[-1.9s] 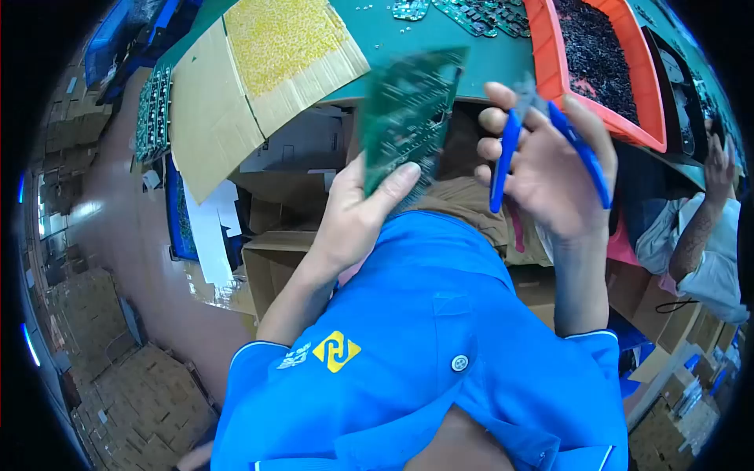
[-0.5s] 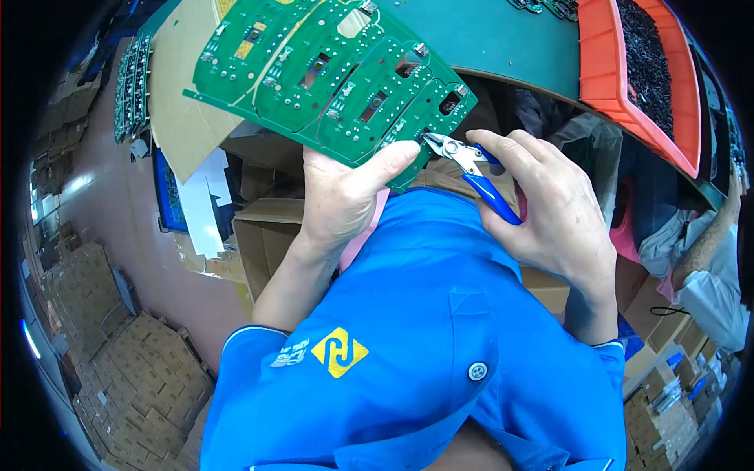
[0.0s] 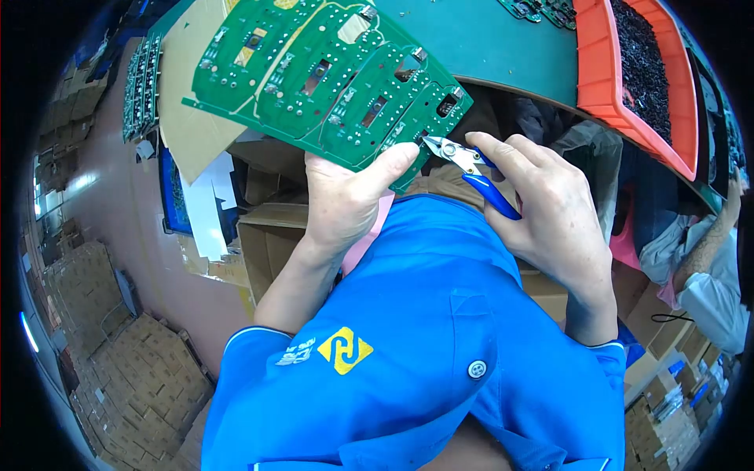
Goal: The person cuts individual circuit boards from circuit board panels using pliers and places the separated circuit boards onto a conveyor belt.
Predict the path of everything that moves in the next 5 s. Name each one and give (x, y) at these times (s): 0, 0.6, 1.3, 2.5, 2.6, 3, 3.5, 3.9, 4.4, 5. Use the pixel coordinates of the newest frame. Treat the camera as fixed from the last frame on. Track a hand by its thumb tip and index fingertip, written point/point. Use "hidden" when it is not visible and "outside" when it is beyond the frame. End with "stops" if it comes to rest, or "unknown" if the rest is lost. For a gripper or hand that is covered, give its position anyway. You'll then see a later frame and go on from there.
blue-handled cutting pliers: (471, 166) (452, 172) (340, 50) (319, 133) (322, 143) (359, 162) (369, 166) (362, 161) (342, 157) (340, 47)
green circuit board panel: (336, 88) (299, 92) (261, 148) (255, 143) (262, 144) (276, 148) (282, 149) (280, 143) (268, 136) (261, 144)
left hand: (409, 153)/(380, 84) (379, 151)/(344, 91) (315, 185)/(280, 146) (287, 171)/(274, 129) (294, 172)/(281, 128) (317, 180)/(305, 139) (328, 184)/(313, 142) (325, 182)/(309, 141) (317, 175)/(300, 133) (294, 180)/(261, 141)
right hand: (504, 198)/(480, 138) (492, 201)/(456, 142) (362, 69)/(354, 40) (340, 161)/(327, 109) (345, 172)/(327, 122) (389, 188)/(369, 137) (398, 193)/(379, 144) (388, 183)/(370, 140) (369, 179)/(346, 135) (356, 63)/(358, 36)

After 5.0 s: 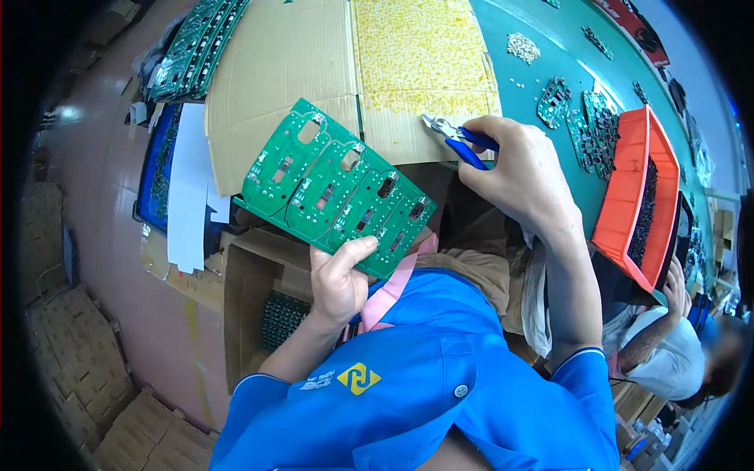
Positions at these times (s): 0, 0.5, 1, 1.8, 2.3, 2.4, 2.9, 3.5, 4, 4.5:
blue-handled cutting pliers: (459, 138) (457, 142) (454, 249) (463, 250) (448, 244) (445, 244) (461, 144) (448, 133) (441, 132) (437, 200)
green circuit board panel: (338, 192) (351, 196) (394, 220) (402, 221) (391, 217) (389, 214) (367, 205) (361, 197) (364, 198) (368, 204)
left hand: (367, 245)/(337, 188) (366, 248)/(348, 188) (402, 258)/(407, 212) (421, 264)/(423, 221) (410, 259)/(419, 222) (407, 257)/(415, 218) (369, 248)/(364, 201) (364, 241)/(361, 194) (363, 241)/(360, 193) (355, 234)/(363, 186)
right hand: (474, 165)/(476, 135) (481, 168)/(482, 132) (470, 279)/(468, 230) (475, 281)/(476, 237) (463, 274)/(461, 231) (458, 274)/(456, 230) (474, 175)/(476, 141) (461, 160)/(465, 134) (458, 156)/(464, 127) (446, 241)/(442, 187)

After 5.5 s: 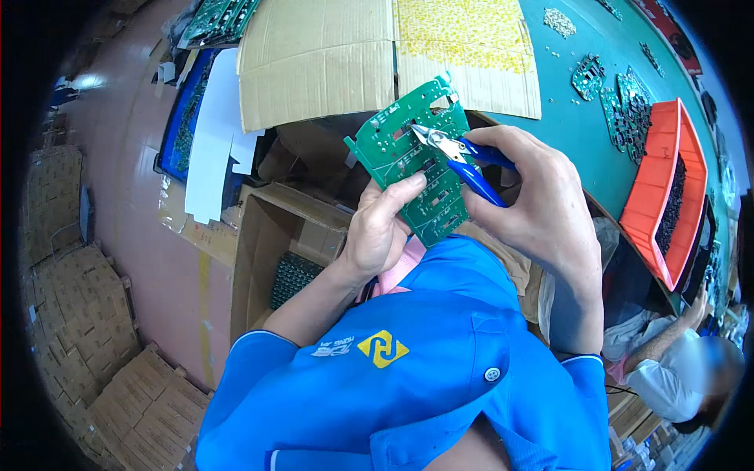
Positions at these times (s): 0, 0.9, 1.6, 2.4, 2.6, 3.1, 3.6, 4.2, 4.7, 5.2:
blue-handled cutting pliers: (459, 154) (466, 121) (457, 74) (527, 155) (582, 200) (622, 264) (586, 297) (559, 258) (569, 250) (558, 246)
green circuit board panel: (418, 159) (408, 152) (391, 153) (408, 162) (470, 187) (566, 285) (546, 282) (491, 246) (505, 239) (489, 233)
left hand: (412, 182)/(419, 143) (398, 170)/(408, 139) (378, 178)/(382, 145) (397, 192)/(410, 145) (450, 213)/(467, 162) (544, 285)/(583, 283) (512, 262)/(520, 219) (481, 214)/(498, 204) (475, 179)/(499, 186) (436, 198)/(452, 194)
right hand: (477, 190)/(474, 138) (477, 158)/(473, 113) (471, 95)/(478, 80) (518, 185)/(520, 139) (572, 221)/(569, 184) (628, 284)/(611, 245) (576, 298)/(570, 269) (567, 247)/(550, 231) (564, 247)/(552, 230) (548, 248)/(534, 228)

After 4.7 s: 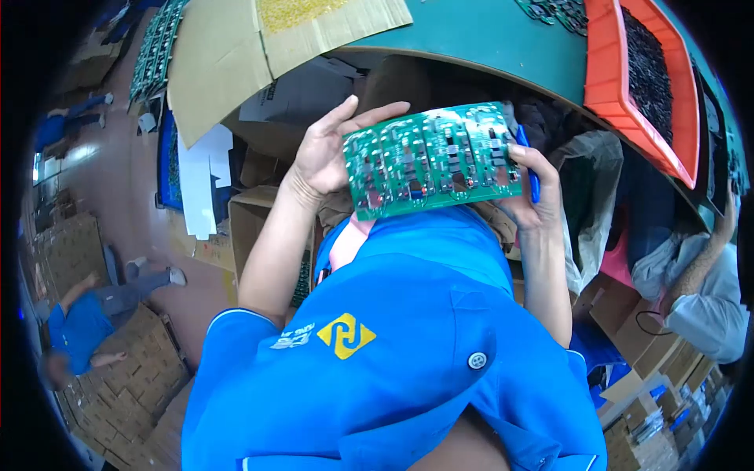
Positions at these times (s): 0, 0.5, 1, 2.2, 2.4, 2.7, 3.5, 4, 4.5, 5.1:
blue-handled cutting pliers: (525, 153) (508, 152) (504, 145) (503, 155) (507, 158) (507, 164) (518, 178) (528, 175) (577, 214) (488, 124)
green circuit board panel: (432, 160) (418, 160) (417, 158) (420, 168) (424, 169) (423, 171) (431, 169) (439, 199) (370, 109) (368, 125)
left hand: (366, 107)/(409, 107) (349, 143)/(372, 135) (366, 137)/(382, 134) (377, 148)/(394, 150) (375, 150)/(392, 151) (371, 147)/(389, 150) (368, 134)/(397, 138) (397, 117)/(434, 144) (347, 73)/(387, 63) (341, 108)/(350, 70)
right hand: (515, 150)/(496, 136) (493, 157)/(475, 141) (503, 128)/(475, 128) (495, 136)/(457, 129) (502, 140)/(466, 130) (508, 147)/(476, 137) (503, 154)/(487, 143) (514, 156)/(505, 155) (600, 203)/(553, 177) (463, 159)/(457, 100)

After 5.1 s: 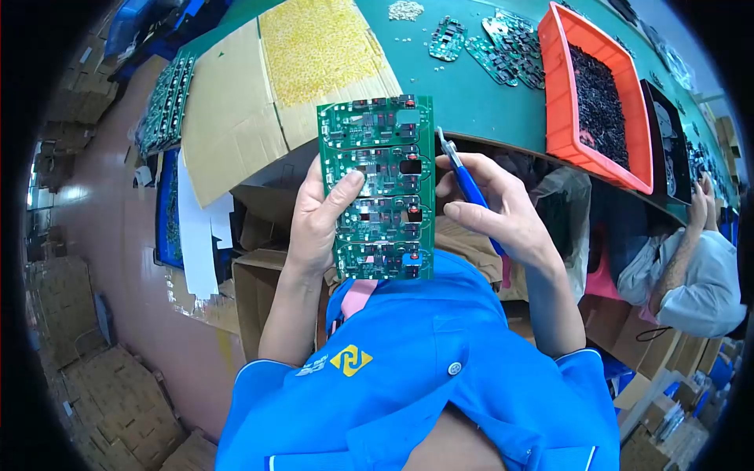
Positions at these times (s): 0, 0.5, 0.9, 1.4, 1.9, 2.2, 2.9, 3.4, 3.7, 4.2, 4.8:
blue-handled cutting pliers: (465, 180) (472, 159) (479, 175) (486, 211) (531, 229) (571, 277) (489, 210) (508, 205) (516, 143) (500, 83) (521, 103)
green circuit board panel: (379, 188) (409, 169) (403, 157) (407, 155) (404, 154) (451, 181) (404, 223) (410, 194) (410, 58) outside (535, 8)
small green circuit board: hidden hidden hidden hidden hidden hidden hidden hidden hidden (384, 42) outside
left hand: (360, 176)/(362, 146) (401, 178)/(397, 146) (380, 143)/(380, 125) (381, 143)/(381, 124) (394, 152)/(383, 126) (445, 180)/(442, 152) (410, 223)/(420, 208) (420, 148)/(449, 124) (351, 94)/(368, 77) outside/(332, 11) outside
right hand: (450, 208)/(441, 165) (465, 190)/(463, 152) (470, 202)/(459, 162) (481, 238)/(466, 197) (534, 254)/(545, 211) (566, 289)/(580, 265) (514, 220)/(489, 179) (529, 225)/(503, 182) (522, 178)/(503, 133) (493, 104)/(503, 61) (498, 114)/(515, 81)

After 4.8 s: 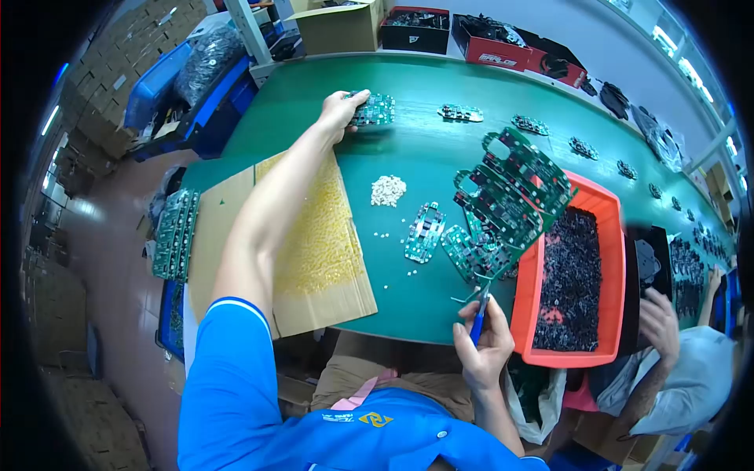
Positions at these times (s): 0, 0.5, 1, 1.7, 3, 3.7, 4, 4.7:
blue-handled cutting pliers: (479, 318) (478, 315) (476, 316) (472, 317) (460, 316) (446, 367) (446, 383) (502, 416)
green circuit board panel: (515, 194) (510, 196) (504, 197) (500, 197) (469, 195) (364, 284) (385, 350) (429, 392)
small green circuit board: (372, 104) (384, 114) (393, 111) (398, 108) (406, 109) (406, 109) hidden hidden
small green circuit board: (370, 118) (362, 133) (375, 129) (382, 125) (325, 104) (308, 162) hidden hidden
left hand: (367, 90)/(361, 99) (372, 115)/(362, 111) (383, 113)/(374, 107) (389, 111)/(377, 104) (323, 108)/(325, 95) (350, 267)/(366, 259) (380, 337)/(387, 327) (434, 388)/(434, 377)
right hand: (455, 330)/(478, 293) (451, 334)/(476, 293) (450, 333)/(474, 294) (447, 332)/(472, 293) (441, 329)/(462, 291) (429, 392)/(437, 349) (433, 406)/(436, 365) (496, 433)/(510, 407)

